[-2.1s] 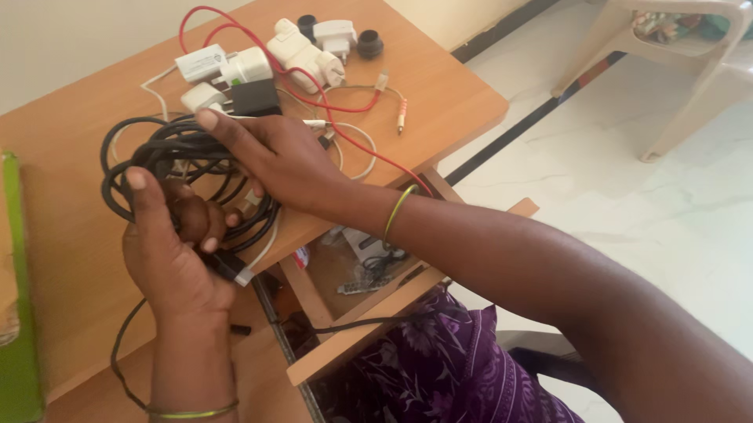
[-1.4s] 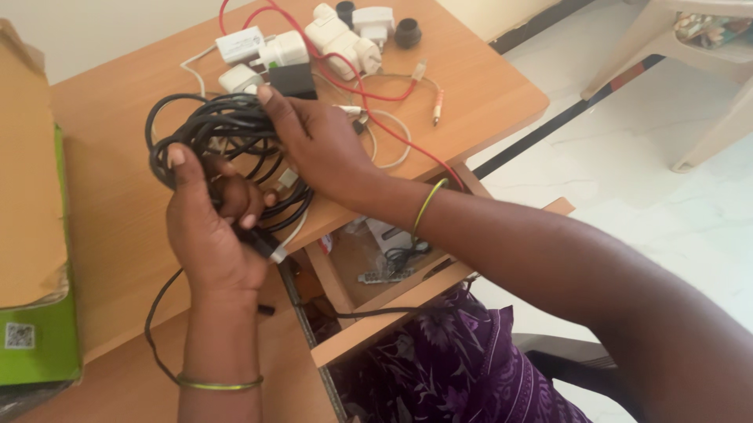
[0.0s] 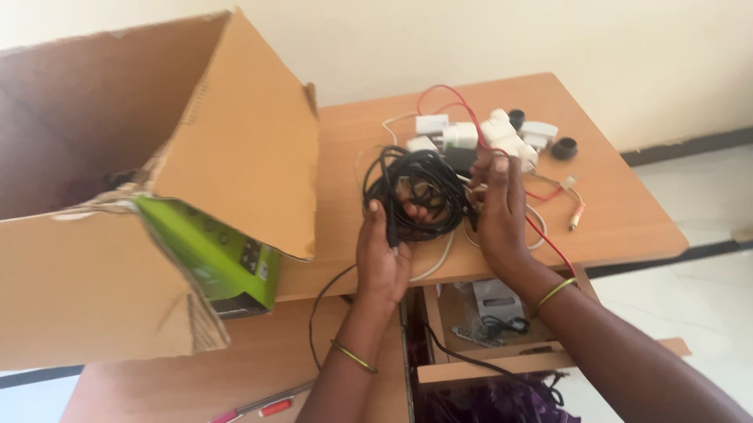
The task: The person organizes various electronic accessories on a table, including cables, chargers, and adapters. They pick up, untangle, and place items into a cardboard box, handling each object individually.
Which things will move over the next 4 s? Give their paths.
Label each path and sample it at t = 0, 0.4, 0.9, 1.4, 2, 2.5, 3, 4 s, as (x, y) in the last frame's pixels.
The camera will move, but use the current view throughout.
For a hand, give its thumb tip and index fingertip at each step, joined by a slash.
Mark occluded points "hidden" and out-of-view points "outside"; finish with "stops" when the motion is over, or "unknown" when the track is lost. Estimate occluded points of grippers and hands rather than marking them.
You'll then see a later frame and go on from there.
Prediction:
coiled thick black cable: (421, 197) (406, 195) (161, 9) outside (97, 210) (130, 213) hidden hidden
left hand: (370, 203)/(400, 198) (350, 199)/(382, 195) outside/(97, 48) outside (66, 199)/(69, 208) outside unknown
right hand: (502, 163)/(481, 166) (500, 169)/(474, 182) (478, 183)/(460, 200) (348, 196)/(355, 193) (135, 150)/(145, 186) (365, 201)/(355, 174) (536, 156)/(528, 145) (568, 128)/(562, 132)

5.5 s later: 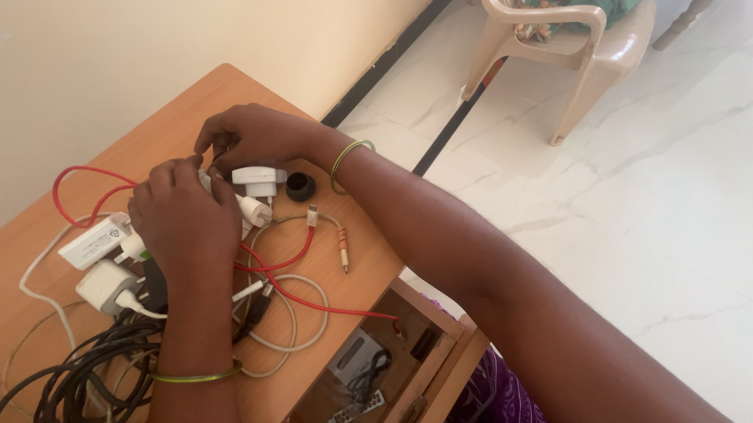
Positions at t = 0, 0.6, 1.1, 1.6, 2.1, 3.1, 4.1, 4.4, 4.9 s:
black round socket piece: hidden (207, 154) (183, 155) (188, 161) (192, 169) (179, 159) (293, 187) (303, 194) (212, 155)
black round socket ring: (300, 186) (300, 186) (300, 186) (300, 186) (300, 186) (300, 186) (300, 186) (275, 172) (225, 147)
left hand: (214, 174)/(193, 165) (229, 167)/(187, 155) (197, 176)/(171, 145) (202, 174)/(174, 140) (209, 179)/(173, 150) (197, 171)/(167, 140) (301, 204)/(299, 167) (308, 210)/(308, 172) (241, 164)/(208, 131)
right hand: (217, 172)/(203, 152) (181, 135)/(183, 136) (184, 161)/(172, 145) (180, 144)/(164, 140) (185, 134)/(182, 142) (215, 142)/(214, 138) (232, 104)/(243, 115) (227, 109)/(237, 119) (217, 96)/(219, 110)

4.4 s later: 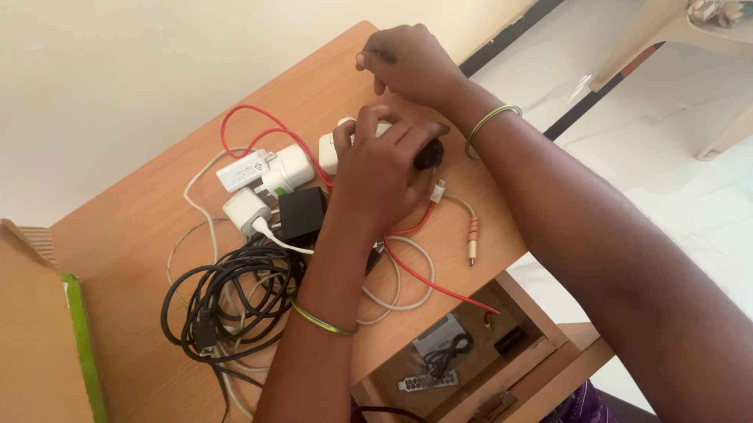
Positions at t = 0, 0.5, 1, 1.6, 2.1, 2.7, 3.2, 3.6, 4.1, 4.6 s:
black round socket piece: (428, 154) (366, 97) (323, 99) (322, 97) (326, 93) (326, 92) (328, 90) (313, 95) (321, 98) (321, 97)
black round socket ring: (417, 128) (382, 90) (340, 84) (337, 79) (339, 76) (343, 79) (348, 77) (335, 84) (342, 87) (343, 85)
left hand: (428, 171)/(441, 132) (385, 111)/(369, 72) (348, 101)/(317, 74) (349, 103)/(313, 74) (341, 103)/(308, 64) (328, 95)/(315, 85) (347, 102)/(317, 71) (336, 97)/(309, 80) (337, 107)/(317, 82) (338, 100)/(314, 80)
right hand: (364, 58)/(368, 71) (363, 43)/(357, 58) (352, 79)/(335, 64) (359, 91)/(337, 61) (357, 90)/(336, 59) (361, 92)/(340, 64) (355, 77)/(345, 72) (349, 96)/(330, 70) (338, 73)/(337, 93) (357, 92)/(339, 74)

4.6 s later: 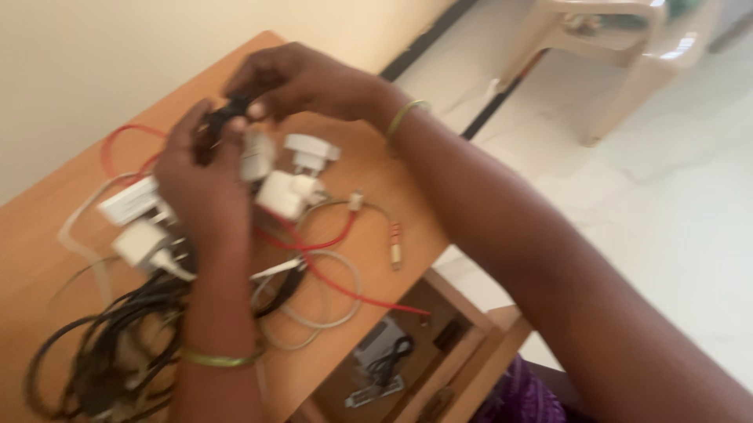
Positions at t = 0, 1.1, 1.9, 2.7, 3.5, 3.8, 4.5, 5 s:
black round socket piece: (219, 120) (238, 132) (213, 123) (188, 128) (105, 115) outside hidden outside
black round socket ring: (239, 106) (250, 111) (237, 77) (226, 99) (202, 62) (23, 196) hidden hidden
left hand: (238, 122)/(209, 102) (263, 131)/(223, 110) (226, 133)/(196, 108) (197, 129)/(185, 117) (131, 95)/(75, 72) unknown
right hand: (256, 111)/(236, 94) (278, 119)/(247, 97) (251, 66)/(232, 62) (245, 93)/(230, 92) (215, 59)/(195, 47) outside unknown

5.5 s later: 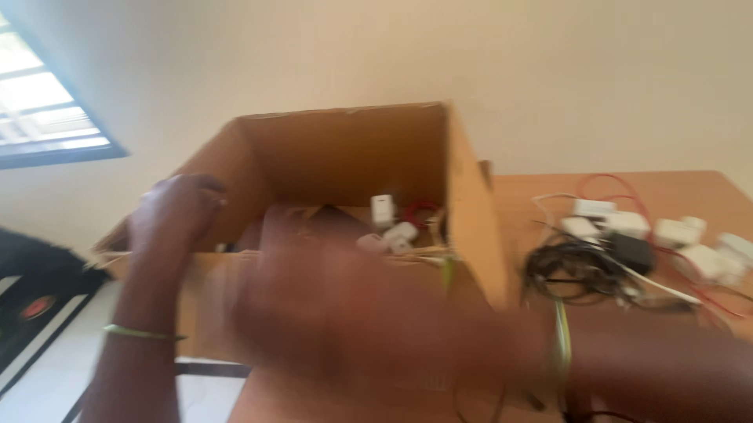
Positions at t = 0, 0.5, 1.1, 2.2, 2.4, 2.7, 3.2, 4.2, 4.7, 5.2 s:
white two-pin charger: (679, 231) (679, 231) (679, 231) (679, 231) (679, 231) (679, 231) (679, 231) (678, 224) (695, 205) (689, 219)
left hand: (222, 202)/(222, 191) (239, 166)/(231, 153) (671, 370)/(675, 346) (648, 225)/(651, 203) (650, 230)/(653, 209) (638, 214)/(639, 199) (680, 247)/(685, 215) (675, 239)/(681, 215) (695, 232)/(716, 198) (677, 231)/(701, 205)
right hand: (289, 283)/(276, 255) (604, 419)/(574, 391) outside/(732, 392) (707, 211)/(697, 213) (704, 209)/(688, 216) (703, 208)/(708, 235) (702, 204)/(717, 227) (697, 243)/(668, 212) (703, 221)/(683, 196) (704, 228)/(673, 219)

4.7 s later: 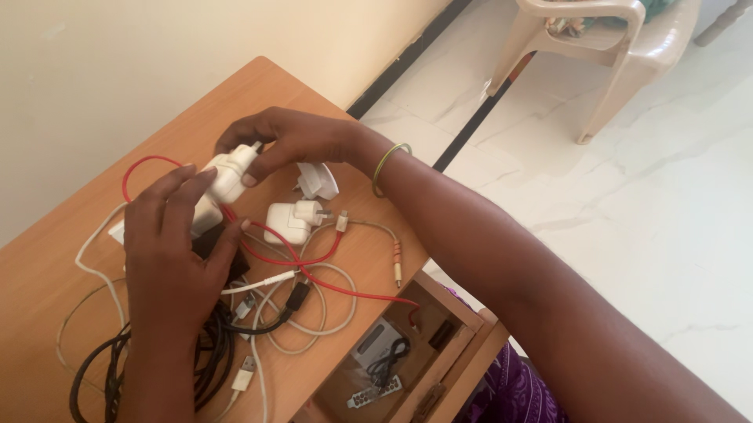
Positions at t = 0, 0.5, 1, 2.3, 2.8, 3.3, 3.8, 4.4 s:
white two-pin charger: (232, 173) (228, 208) (217, 203) (218, 205) (223, 207) (206, 205) (210, 207) (218, 209)
left hand: (242, 223)/(211, 177) (237, 225)/(218, 185) (230, 218)/(197, 197) (233, 220)/(201, 186) (235, 221)/(212, 188) (227, 213)/(190, 184) (232, 216)/(194, 186) (236, 222)/(208, 189)
right hand: (255, 186)/(223, 162) (247, 208)/(233, 202) (228, 174)/(231, 187) (243, 181)/(262, 198) (241, 183)/(264, 202) (242, 184)/(228, 173) (241, 190)/(233, 178) (256, 199)/(248, 185)

